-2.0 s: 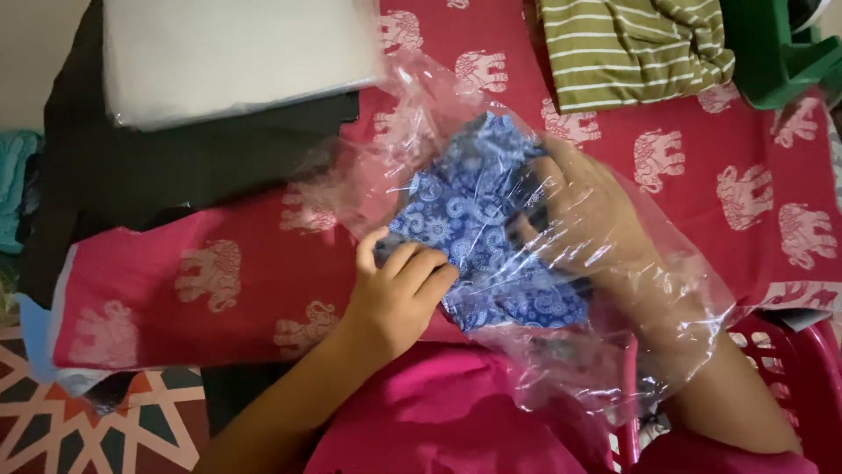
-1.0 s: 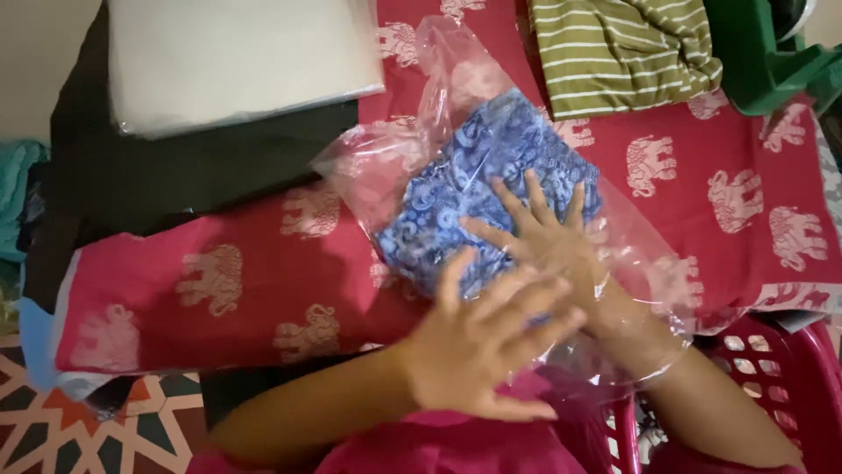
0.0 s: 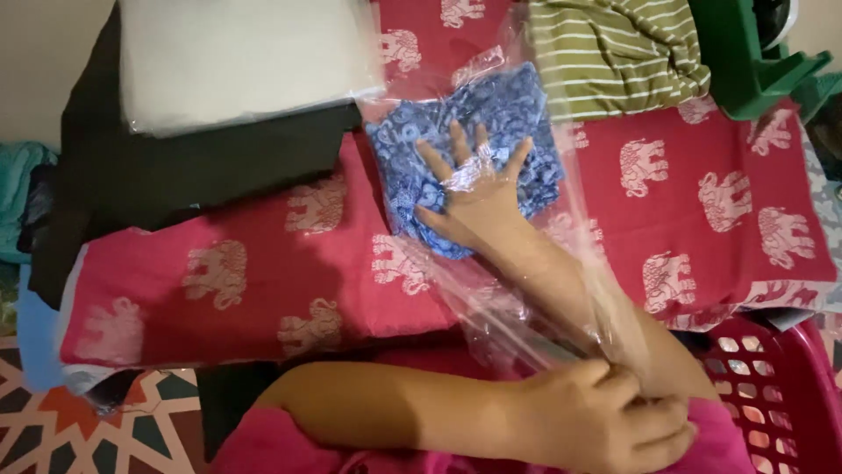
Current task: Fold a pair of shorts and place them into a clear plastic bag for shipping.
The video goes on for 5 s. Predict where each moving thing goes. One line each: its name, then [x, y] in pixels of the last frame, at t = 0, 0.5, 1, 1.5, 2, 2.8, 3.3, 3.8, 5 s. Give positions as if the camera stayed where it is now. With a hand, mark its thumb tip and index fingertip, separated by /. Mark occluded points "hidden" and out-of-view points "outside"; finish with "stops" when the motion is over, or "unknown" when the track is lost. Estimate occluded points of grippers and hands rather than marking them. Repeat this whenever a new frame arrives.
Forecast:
blue paisley shorts: [467, 161] [482, 159] [466, 138] [461, 133] [461, 143] [461, 143] [467, 151] [450, 206] [451, 195]
clear plastic bag: [507, 217] [515, 230] [508, 219] [512, 230] [512, 233] [503, 224] [499, 238] [468, 309] [470, 292]
left hand: [657, 423]/[675, 418] [531, 373]/[537, 362] [551, 392]/[562, 386] [534, 430]/[567, 386] [429, 346]/[443, 333] [429, 316]/[458, 291] [471, 381]/[472, 383] [253, 444]/[245, 438] [426, 204]/[423, 142]
right hand: [419, 211]/[421, 144] [422, 198]/[451, 140] [430, 212]/[454, 149] [417, 226]/[412, 167] [504, 241]/[508, 191] [623, 431]/[605, 369] [620, 362]/[648, 332] outside/[689, 456] [521, 192]/[515, 128]

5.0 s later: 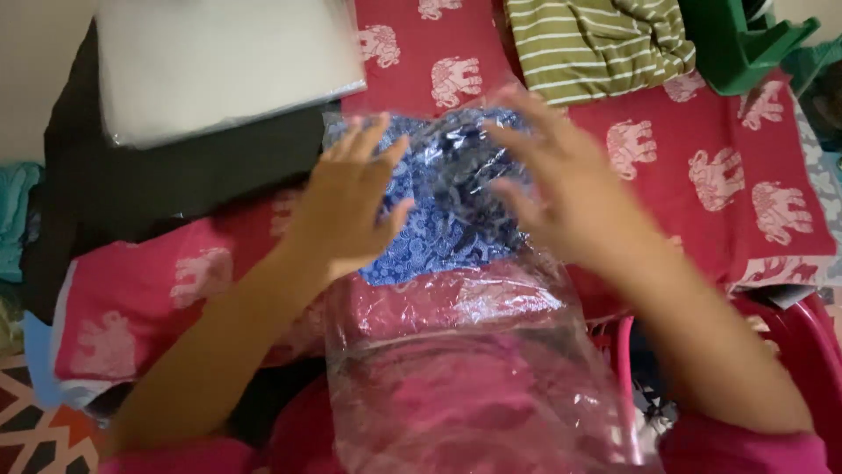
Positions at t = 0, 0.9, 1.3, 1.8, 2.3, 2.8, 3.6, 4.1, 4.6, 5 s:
blue paisley shorts: [432, 195] [432, 210] [425, 207] [427, 209] [429, 210] [424, 204] [424, 234] [423, 237] [430, 246] [429, 245]
clear plastic bag: [454, 290] [447, 265] [441, 243] [439, 256] [444, 276] [447, 289] [437, 312] [452, 281] [430, 232] [429, 227]
left hand: [408, 204]/[400, 144] [357, 134]/[349, 136] [412, 195]/[409, 157] [416, 270]/[410, 194] [350, 373]/[377, 349] [347, 435]/[364, 414] [339, 408]/[354, 375] [310, 304]/[311, 278] [333, 204]/[338, 213] [317, 192]/[321, 208]
right hand: [498, 187]/[488, 123] [513, 100]/[516, 95] [457, 163]/[452, 117] [439, 263]/[430, 189] [597, 307]/[558, 261] [582, 391]/[577, 381] [534, 402]/[509, 372] [599, 267]/[577, 251] [522, 180]/[527, 181] [527, 164]/[527, 171]

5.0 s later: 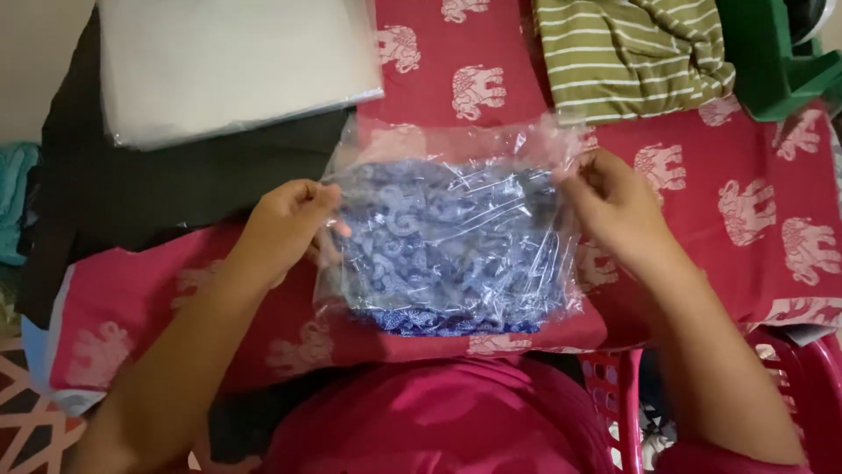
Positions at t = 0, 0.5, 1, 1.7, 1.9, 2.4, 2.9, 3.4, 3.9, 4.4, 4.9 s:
clear plastic bag: [447, 230] [443, 250] [454, 261] [461, 316] [462, 313] [463, 307] [460, 307] [456, 307] [450, 294] [450, 292] [455, 297]
left hand: [331, 188]/[334, 204] [298, 268]/[317, 279] [316, 289]/[327, 288] [276, 428]/[334, 386] [285, 256]/[302, 236] [335, 178]/[333, 161] [436, 308]/[441, 227] [432, 310]/[438, 236] [443, 309]/[426, 207] [443, 312]/[427, 208] [337, 331]/[372, 297]
right hand: [559, 171]/[556, 177] [575, 263]/[574, 260] [586, 274]/[591, 262] [633, 403]/[602, 364] [651, 279]/[636, 245] [541, 161]/[554, 156] [482, 273]/[483, 204] [495, 294]/[491, 215] [463, 295]/[480, 202] [463, 293]/[481, 202] [604, 301]/[575, 249]

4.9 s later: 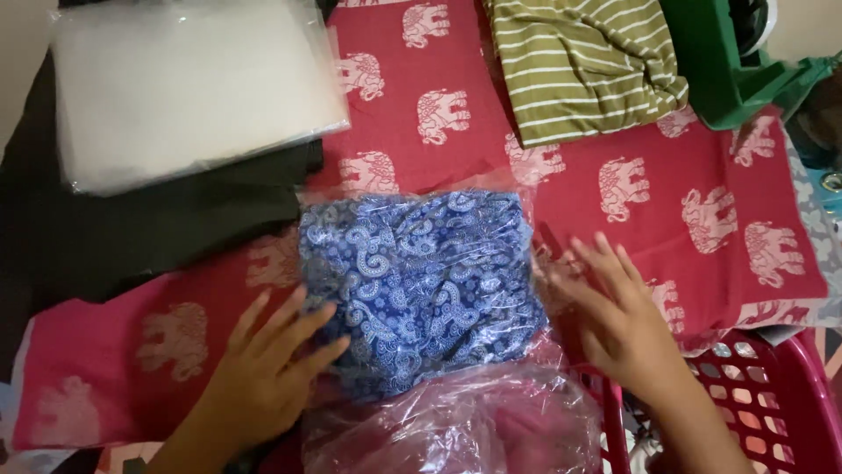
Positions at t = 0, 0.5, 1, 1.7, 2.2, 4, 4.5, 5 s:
blue paisley shorts: [418, 290] [413, 287] [412, 302] [401, 318] [404, 318] [412, 293] [417, 290] [408, 316]
clear plastic bag: [432, 332] [432, 352] [431, 378] [422, 401] [429, 401] [435, 377] [438, 373] [430, 392]
left hand: [311, 378]/[345, 340] outside/[371, 465] outside outside outside outside [286, 467]/[288, 387] outside
right hand: [582, 323]/[549, 275] outside/[560, 424] outside outside outside unknown

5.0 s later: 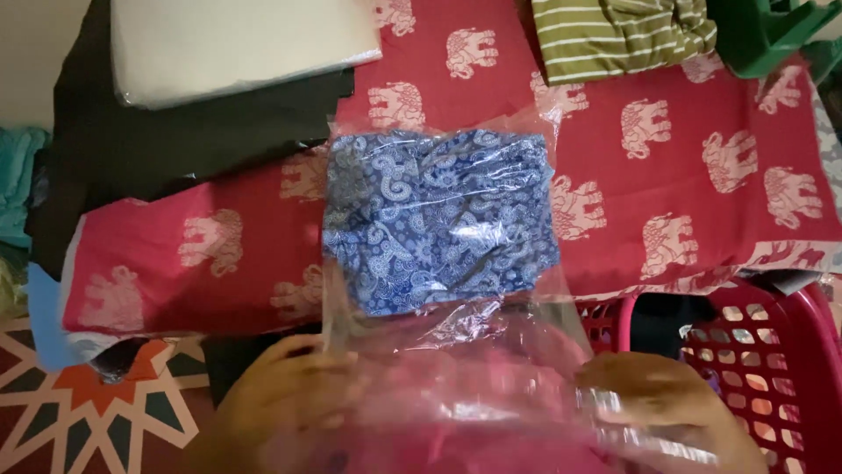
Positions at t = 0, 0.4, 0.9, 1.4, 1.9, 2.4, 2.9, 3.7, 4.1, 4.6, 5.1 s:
blue paisley shorts: [438, 220] [438, 217] [442, 208] [445, 223] [442, 217] [441, 222] [441, 221] [446, 213] [444, 216] [444, 220] [441, 136]
clear plastic bag: [454, 292] [454, 292] [455, 174] [447, 199] [459, 187] [451, 210] [452, 211] [452, 180] [446, 197] [447, 201] [440, 105]
left hand: [348, 438]/[363, 407] [314, 452]/[324, 430] [319, 115]/[323, 113] [311, 160]/[322, 190] [318, 223]/[338, 217] [330, 224]/[343, 237] [329, 229]/[332, 224] [343, 113]/[315, 75] [345, 137]/[318, 109] [352, 142]/[344, 135] [320, 46]/[293, 0]
right hand: [605, 443]/[573, 409] [646, 467]/[645, 461] [608, 101]/[599, 105] [583, 175]/[577, 181] [580, 229]/[565, 235] [562, 202]/[555, 218] [581, 216]/[566, 185] [587, 84]/[589, 74] [531, 109]/[548, 108] [531, 119]/[535, 133] [570, 48]/[572, 54]

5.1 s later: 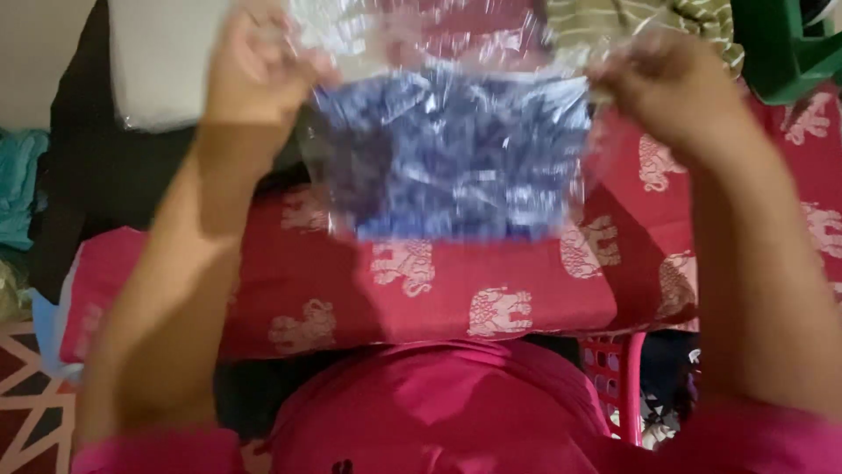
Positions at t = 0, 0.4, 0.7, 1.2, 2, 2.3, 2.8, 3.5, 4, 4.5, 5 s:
blue paisley shorts: [451, 158] [442, 197] [448, 212] [446, 210] [453, 211] [448, 212] [451, 209] [447, 200] stops
clear plastic bag: [451, 129] [443, 213] [447, 233] [445, 214] [453, 216] [450, 225] [451, 210] [447, 200] [448, 208] [449, 203] [448, 200]
left hand: [322, 68]/[294, 19] [332, 277]/[341, 264] [352, 325]/[357, 307] [344, 262]/[350, 267] [307, 265]/[300, 252] [451, 342]/[470, 316] [436, 285]/[428, 262] [441, 253]/[452, 202] [448, 242]/[435, 169] [449, 251]/[433, 164] [452, 250]/[436, 165]
right hand: [596, 74]/[597, 79] [557, 278]/[549, 264] [567, 324]/[561, 309] [565, 257]/[560, 256] [580, 269]/[599, 241] [464, 390]/[462, 379] [482, 284]/[488, 247] [511, 232]/[516, 206] [447, 249]/[477, 165] [452, 248]/[482, 158] [449, 247]/[480, 158]

